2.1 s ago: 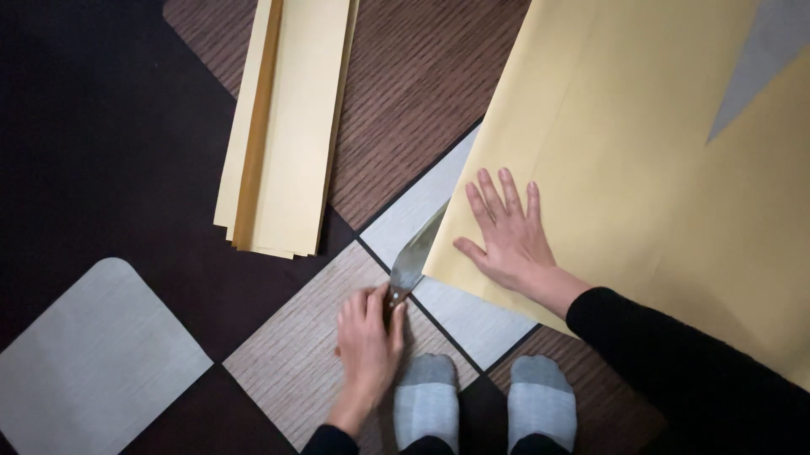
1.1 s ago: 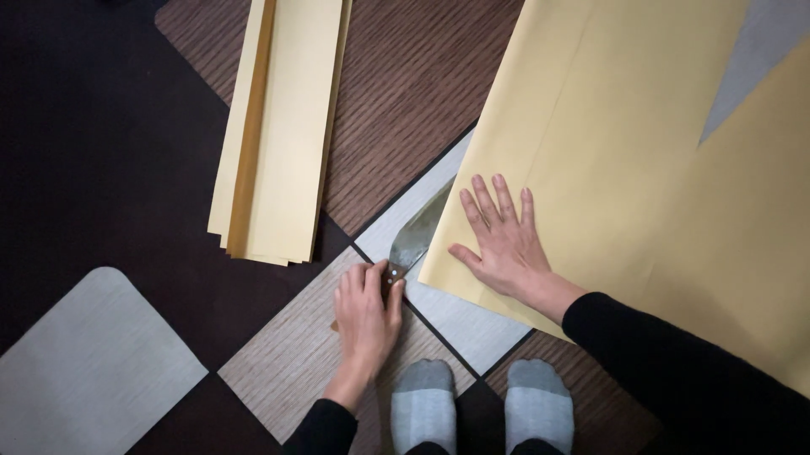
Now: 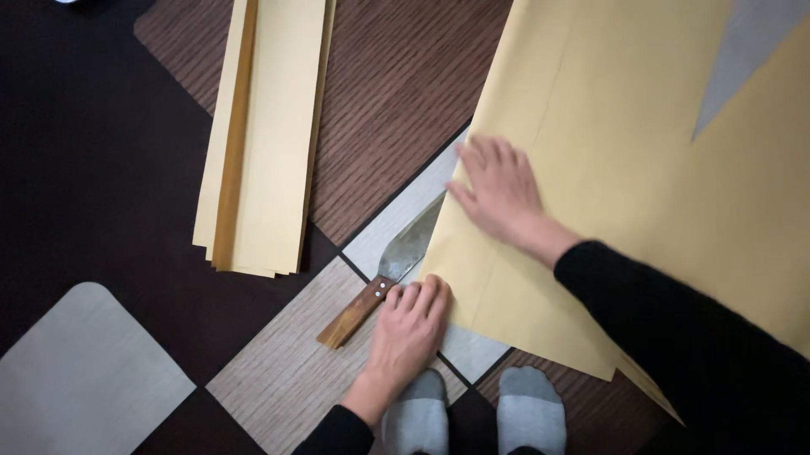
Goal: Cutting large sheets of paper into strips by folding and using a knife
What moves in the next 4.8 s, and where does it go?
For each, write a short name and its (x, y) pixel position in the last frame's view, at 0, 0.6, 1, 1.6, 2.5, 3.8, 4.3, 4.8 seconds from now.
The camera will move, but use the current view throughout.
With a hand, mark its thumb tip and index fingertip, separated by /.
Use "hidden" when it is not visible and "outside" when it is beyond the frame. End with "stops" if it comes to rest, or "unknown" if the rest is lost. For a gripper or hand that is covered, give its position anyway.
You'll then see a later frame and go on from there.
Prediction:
wooden-handled knife: (404, 255) (404, 255) (399, 265) (404, 258) (413, 225) (416, 200) (422, 175) (427, 151)
left hand: (440, 311)/(441, 278) (409, 294)/(390, 262) (388, 302)/(368, 280) (392, 297)/(374, 276) (405, 263)/(387, 247) (407, 237)/(390, 219) (412, 217)/(395, 199) (418, 193)/(399, 175)
right hand: (452, 183)/(465, 149) (473, 149)/(492, 99) (472, 148)/(493, 95) (475, 145)/(493, 96) (473, 144)/(495, 94) (482, 143)/(499, 91) (481, 141)/(499, 85) (480, 139)/(499, 83)

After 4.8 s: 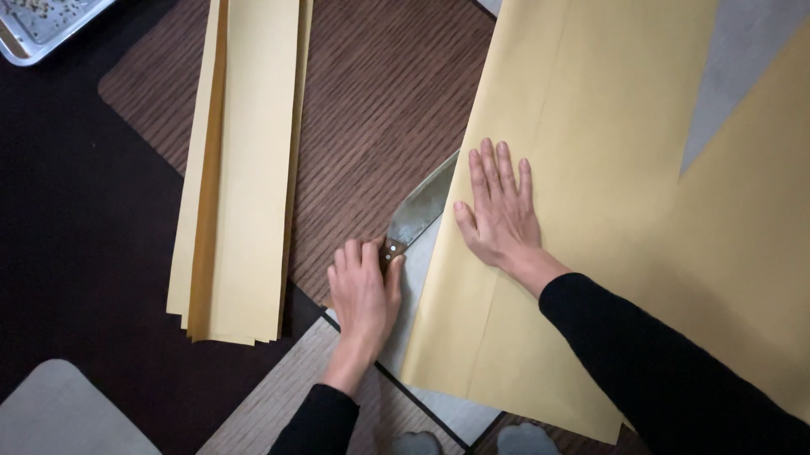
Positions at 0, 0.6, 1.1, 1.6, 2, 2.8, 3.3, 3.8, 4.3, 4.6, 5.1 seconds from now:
wooden-handled knife: (410, 220) (417, 193) (417, 193) (417, 193) (418, 207) (424, 189) (429, 167) (437, 143) (445, 116) (448, 103) (456, 103)
left hand: (403, 260)/(384, 243) (418, 243)/(406, 215) (454, 260)/(448, 227) (429, 244)/(416, 215) (405, 250)/(384, 230) (413, 232)/(393, 214) (417, 211)/(398, 193) (423, 187)/(406, 169) (434, 165)/(415, 144) (438, 152)/(419, 132) (443, 155)/(425, 133)
right hand: (461, 203)/(475, 152) (458, 199)/(473, 149) (473, 115)/(487, 70) (488, 88)/(501, 38) (488, 84)/(502, 35) (494, 77)/(507, 28) (494, 77)/(512, 26) (496, 75)/(518, 22) (494, 76)/(517, 20) (493, 75)/(518, 18) (496, 74)/(522, 12)

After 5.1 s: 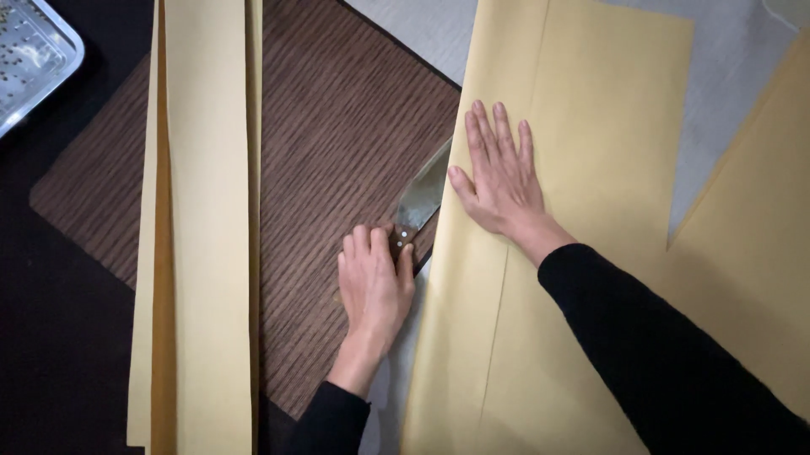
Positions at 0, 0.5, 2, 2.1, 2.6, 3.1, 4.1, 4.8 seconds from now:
wooden-handled knife: (419, 202) (422, 183) (431, 123) (431, 129) (435, 109) (437, 86) (441, 59) (435, 58)
left hand: (413, 253)/(392, 233) (416, 231)/(395, 211) (422, 172)/(400, 157) (424, 177)/(403, 161) (429, 157)/(407, 139) (430, 136)/(409, 118) (434, 105)/(414, 89) (431, 105)/(409, 91)

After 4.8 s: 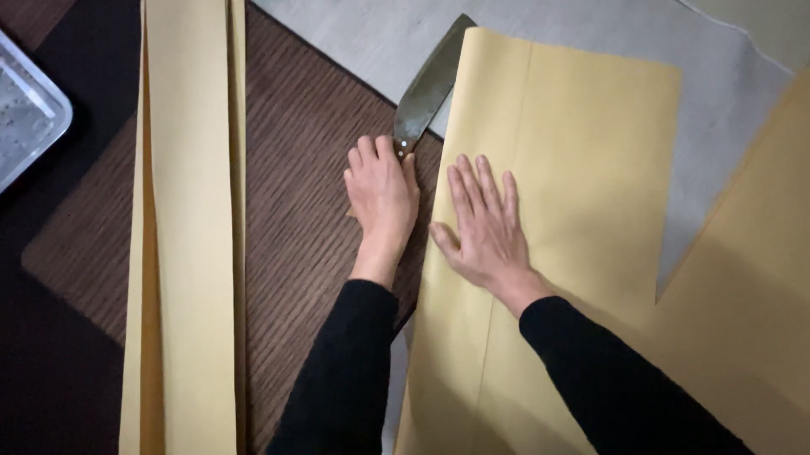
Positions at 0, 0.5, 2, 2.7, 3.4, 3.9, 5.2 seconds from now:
wooden-handled knife: (415, 115) (366, 251) (360, 324) (360, 324) (360, 324) (360, 324) (359, 342)
long yellow paper strip: (463, 246) (463, 246) (468, 307) (503, 337) (477, 355) (250, 442) outside
wide yellow paper sheet: (570, 263) (570, 263) (570, 263) (570, 263) (570, 263) (570, 263) (535, 289)
left hand: (413, 162)/(390, 150) (366, 309)/(340, 298) outside/(429, 425) outside outside outside (347, 401)/(335, 368)
right hand: (435, 223)/(453, 169) (454, 225)/(464, 221) (504, 377)/(495, 358) (526, 343)/(492, 352) (472, 349)/(474, 341) (333, 446)/(336, 368) (559, 445)/(544, 391)

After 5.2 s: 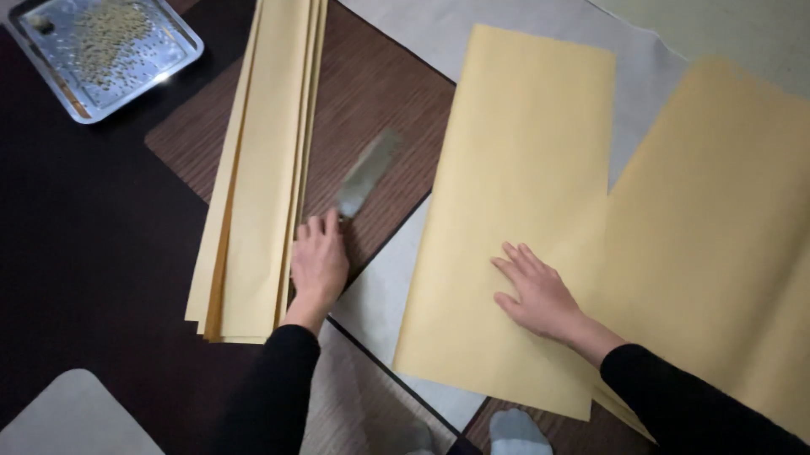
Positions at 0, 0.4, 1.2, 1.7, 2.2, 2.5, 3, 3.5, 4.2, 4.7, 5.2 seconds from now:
wooden-handled knife: (353, 196) (327, 198) stops
wide yellow paper sheet: (516, 215) (492, 192) (494, 186) (494, 192) (487, 213) (488, 219) (490, 227) (491, 231) (492, 233) (493, 234) (495, 226)
left hand: (338, 242)/(332, 212) (386, 283)/(376, 253) (430, 299)/(436, 260) (429, 301)/(432, 261) (415, 326)/(427, 283) (414, 329)/(428, 286) (417, 330)/(430, 287) (418, 331)/(430, 288) (418, 334)/(431, 291) (418, 333)/(431, 290) (413, 334)/(423, 292)
right hand: (497, 297)/(494, 261) (470, 297)/(470, 241) (463, 244)/(468, 259) (462, 264)/(473, 272) (466, 271)/(478, 276) (469, 273)/(481, 278) stops

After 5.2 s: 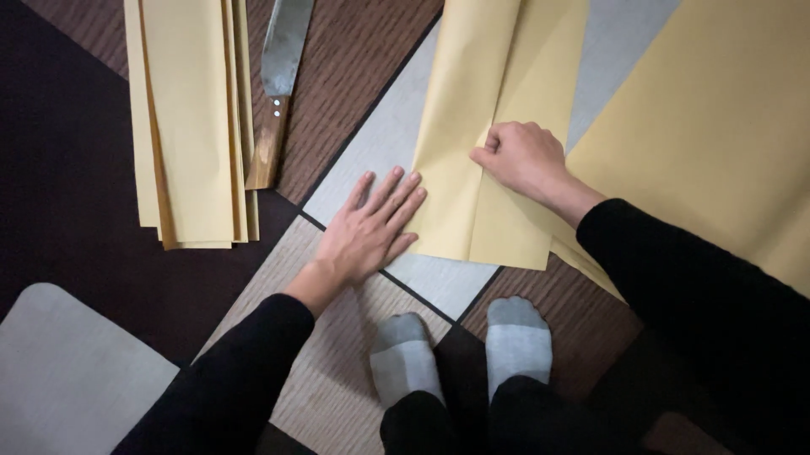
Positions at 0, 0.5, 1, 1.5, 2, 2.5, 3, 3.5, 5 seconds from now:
wide yellow paper sheet: (504, 91) (497, 75) (494, 70) (491, 69) (492, 68) (486, 68) (487, 66) (483, 73) (480, 61)
left hand: (419, 236)/(426, 188) (411, 233)/(417, 186) (409, 233)/(416, 184) (409, 233)/(416, 183) (408, 223)/(413, 176) (402, 219)/(421, 184) (397, 290)/(411, 254) (406, 221)/(411, 175) (405, 222)/(408, 168)
right hand: (476, 158)/(490, 164) (429, 190)/(403, 170) (435, 166)/(403, 139) (432, 189)/(402, 158) (435, 152)/(404, 120) (436, 151)/(405, 119) (436, 149)/(404, 117) (419, 170)/(395, 141) (419, 136)/(398, 109)

